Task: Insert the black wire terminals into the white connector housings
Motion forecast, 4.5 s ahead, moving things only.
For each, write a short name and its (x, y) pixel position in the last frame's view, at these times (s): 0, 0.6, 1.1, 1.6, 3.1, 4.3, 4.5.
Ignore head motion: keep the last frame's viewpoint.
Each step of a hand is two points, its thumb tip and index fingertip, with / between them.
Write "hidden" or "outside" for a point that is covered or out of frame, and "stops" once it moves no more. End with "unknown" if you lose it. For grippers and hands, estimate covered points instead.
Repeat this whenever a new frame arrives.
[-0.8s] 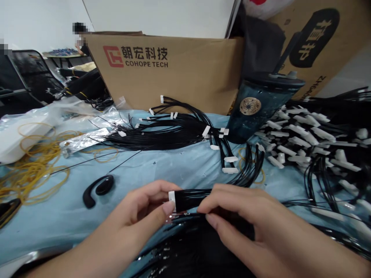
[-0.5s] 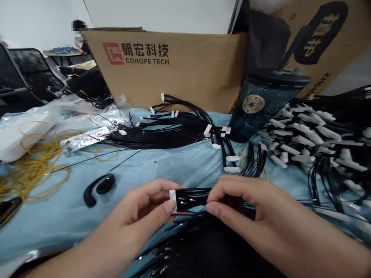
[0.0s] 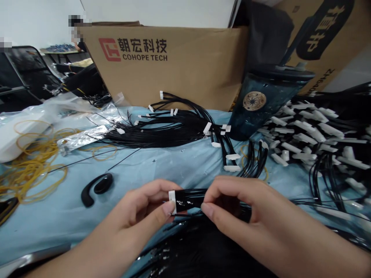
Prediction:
black wire harness with white connectors: (190, 198) (191, 202) (190, 203) (189, 203) (185, 212) (188, 220) (189, 221)
single black wire with metal terminal: (201, 206) (199, 203) (197, 202) (196, 199) (189, 208) (192, 214) (193, 215)
left hand: (183, 199)/(186, 198) (183, 201)/(188, 195) (183, 206)/(186, 193) (183, 205)/(191, 192) (173, 209)/(179, 193) (182, 216)/(188, 216) (185, 214)/(189, 222)
right hand: (209, 205)/(210, 226) (206, 204)/(207, 226) (202, 204)/(205, 220) (199, 198)/(204, 217) (199, 203)/(202, 227) (195, 212)/(206, 236) (196, 214)/(207, 239)

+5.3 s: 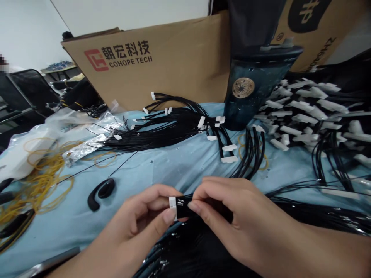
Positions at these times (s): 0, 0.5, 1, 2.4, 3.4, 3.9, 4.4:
black wire harness with white connectors: (183, 206) (183, 206) (184, 209) (185, 230) (197, 214) (188, 197) (181, 135)
single black wire with metal terminal: (188, 203) (187, 206) (188, 206) (185, 225) (198, 200) hidden hidden
left hand: (179, 206)/(185, 204) (180, 204)/(187, 201) (184, 206)/(186, 190) (193, 242)/(190, 218) (182, 216)/(187, 203) (176, 196)/(181, 184) unknown
right hand: (193, 199)/(196, 219) (191, 203)/(198, 222) (191, 203)/(207, 225) (190, 224)/(205, 246) (202, 187)/(217, 205) (201, 202)/(185, 183) (260, 160)/(260, 170)

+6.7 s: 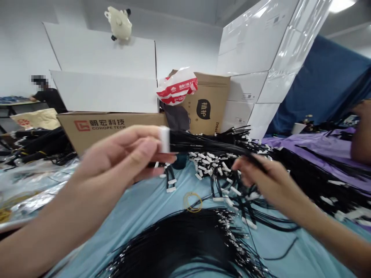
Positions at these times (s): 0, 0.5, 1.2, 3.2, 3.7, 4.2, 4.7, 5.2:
black wire harness with white connectors: (223, 147) (259, 158) (298, 169) hidden hidden hidden hidden hidden
black wire harness with white connectors: (149, 152) (149, 152) (149, 152) (147, 147) (129, 145) (148, 177) (146, 222) (146, 231)
left hand: (162, 138)/(168, 141) outside/(159, 221) outside/(162, 238) (73, 171)/(68, 165) (86, 164)/(76, 148) (127, 191)/(125, 197) (134, 223)/(125, 224) (130, 227)/(135, 232)

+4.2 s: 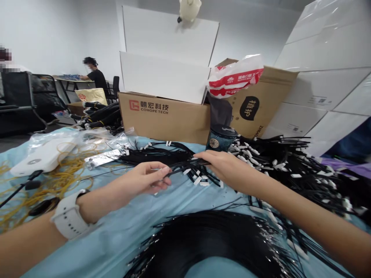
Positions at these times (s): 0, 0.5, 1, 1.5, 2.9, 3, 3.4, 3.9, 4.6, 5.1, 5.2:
black wire harness with white connectors: (188, 162) (181, 200) (178, 202) (176, 200) (178, 198) (178, 198) (180, 197) (181, 196) (181, 199) (181, 201) (181, 202)
single black wire with metal terminal: hidden hidden (179, 225) (179, 214) (180, 205) (179, 206) (178, 208) (178, 208) (176, 211) (175, 215) (175, 215)
left hand: (175, 169)/(169, 174) (175, 199)/(166, 197) (171, 201)/(174, 206) (171, 198)/(173, 210) (171, 200)/(173, 206) (170, 201)/(173, 207) (172, 204)/(171, 210) (173, 204)/(171, 212) (173, 212)/(172, 213) (177, 222)/(180, 216) (177, 225)/(180, 216)
right hand: (205, 164)/(192, 159) (180, 226)/(185, 220) (185, 223)/(182, 232) (185, 213)/(185, 223) (181, 206)/(183, 218) (180, 206)/(182, 218) (181, 211)/(180, 221) (181, 211)/(184, 219) (181, 208)/(177, 220) (181, 210)/(181, 224) (181, 210)/(181, 224)

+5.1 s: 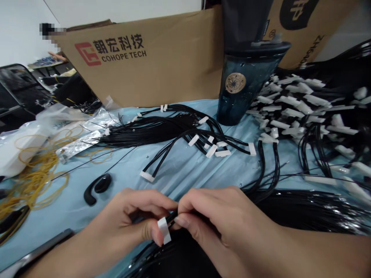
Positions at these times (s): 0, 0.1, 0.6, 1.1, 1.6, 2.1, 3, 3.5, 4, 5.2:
black wire harness with white connectors: (173, 218) (173, 219) (178, 203) (176, 205) (175, 201) (182, 193) stops
single black wire with metal terminal: (176, 219) (175, 220) (183, 201) (177, 205) (179, 197) hidden hidden hidden hidden hidden
single black wire with metal terminal: hidden hidden hidden hidden hidden (190, 229) (214, 182) (215, 182) (214, 184) (216, 190)
left hand: (180, 228)/(182, 221) (180, 234)/(182, 222) (173, 200)/(184, 204) (172, 202)/(182, 199) (174, 196)/(181, 201) (171, 189)/(172, 193) (165, 179)/(168, 185) stops
right hand: (184, 208)/(188, 231) (185, 210)/(187, 232) (192, 200)/(200, 219) (186, 201)/(188, 220) (193, 204)/(187, 225) (201, 209)/(201, 237) (220, 179)/(229, 202) (218, 181)/(225, 201) (221, 184)/(224, 210) (214, 187)/(227, 212)

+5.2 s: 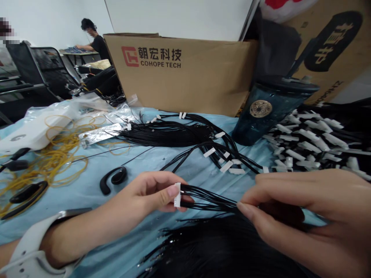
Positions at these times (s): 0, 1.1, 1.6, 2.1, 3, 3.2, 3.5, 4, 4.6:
black wire harness with white connectors: (206, 198) (202, 199) (203, 199) (202, 200) (187, 192) (186, 191) (185, 191) (187, 197) (205, 193)
single black wire with metal terminal: (238, 204) (221, 203) (220, 207) (221, 204) (193, 192) (192, 191) (192, 192) (191, 198) (228, 174)
left hand: (196, 185)/(192, 188) (198, 188)/(193, 192) (190, 186)/(191, 193) (189, 186)/(194, 194) (193, 183)/(193, 192) (194, 186)/(191, 193) (192, 189)/(192, 191) (192, 196)/(194, 200) (192, 180)/(185, 184)
right hand: (237, 201)/(248, 228) (232, 198)/(228, 222) (235, 209)/(226, 231) (231, 200)/(230, 224) (202, 189)/(199, 205) (200, 188)/(200, 206) (199, 189)/(198, 207) (200, 195)/(199, 211) (227, 173)/(238, 192)

